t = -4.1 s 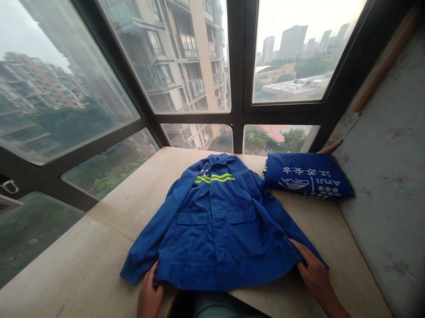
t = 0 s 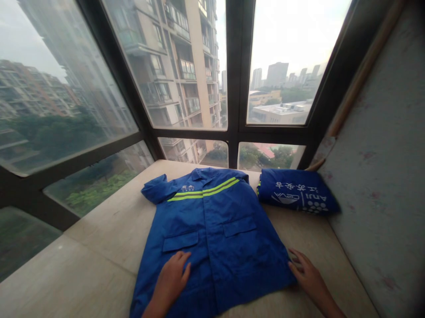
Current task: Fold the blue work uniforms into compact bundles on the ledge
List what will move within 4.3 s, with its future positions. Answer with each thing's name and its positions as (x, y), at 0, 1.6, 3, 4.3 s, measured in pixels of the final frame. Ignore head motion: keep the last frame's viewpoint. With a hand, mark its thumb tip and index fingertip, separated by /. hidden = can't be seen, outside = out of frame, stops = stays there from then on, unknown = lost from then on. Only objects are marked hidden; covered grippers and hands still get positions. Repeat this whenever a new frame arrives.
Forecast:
blue work jacket with yellow stripes: (207, 234) (200, 214) (202, 214) (199, 224)
left hand: (186, 264)/(191, 255) (208, 232)/(208, 220) (210, 231)/(210, 218) (223, 238)/(225, 237)
right hand: (290, 262)/(286, 249) (248, 172)/(246, 172) (241, 174)/(243, 171) (237, 232)/(237, 235)

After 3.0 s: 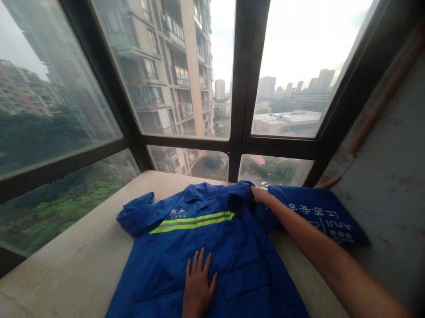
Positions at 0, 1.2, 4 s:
blue work jacket with yellow stripes: (201, 250) (198, 265) (202, 268)
left hand: (211, 274)/(211, 254) (234, 294)/(234, 287) outside
right hand: (248, 194)/(249, 190) (251, 282)/(249, 282) (267, 254)/(264, 243)

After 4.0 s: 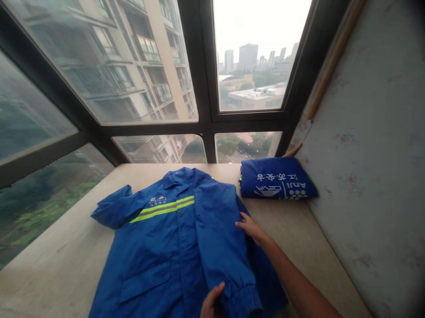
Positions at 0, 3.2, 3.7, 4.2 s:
blue work jacket with yellow stripes: (181, 243) (194, 250) (190, 248) (186, 250)
left hand: (223, 283)/(229, 280) (126, 287)/(129, 271) (92, 253)/(91, 252) (28, 317)/outside

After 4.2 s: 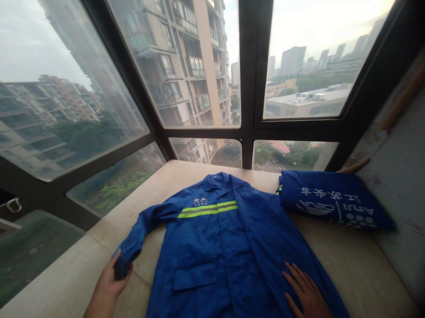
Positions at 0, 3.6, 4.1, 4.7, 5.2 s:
left hand: (122, 250)/(120, 253) (182, 204)/(179, 204) (194, 194)/(192, 193) (188, 258)/(185, 243) (187, 243)/(185, 230)

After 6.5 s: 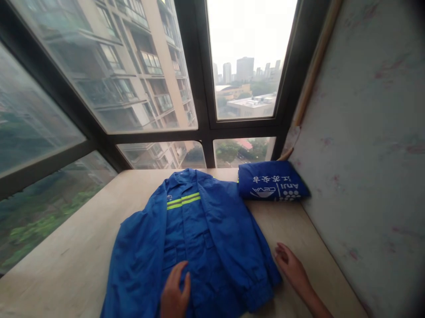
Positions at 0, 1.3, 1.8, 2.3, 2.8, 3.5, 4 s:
blue work jacket with yellow stripes: (188, 240) (177, 247) (173, 249) (173, 247) (196, 241) (199, 235) (199, 234)
left hand: (188, 275)/(188, 265) (213, 282)/(213, 278) (182, 302)/(186, 278) (203, 299)/(206, 280) (242, 290)/(240, 272) (155, 212)/(156, 215) (153, 216)/(155, 222)
right hand: (276, 253)/(274, 242) (220, 198)/(221, 193) (188, 219)/(185, 216) (183, 218)/(181, 209) (207, 211)/(201, 204) (186, 192)/(185, 187) (178, 191)/(178, 193)

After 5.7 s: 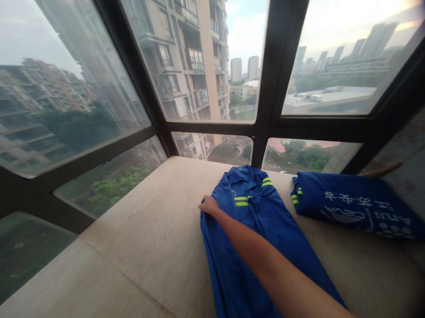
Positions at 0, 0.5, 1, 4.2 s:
blue work jacket with yellow stripes: (252, 240) (265, 239) (267, 248) (257, 238)
right hand: (204, 206)/(203, 203) (242, 199)/(241, 194) (243, 212)/(238, 202) (298, 231)/(291, 230)

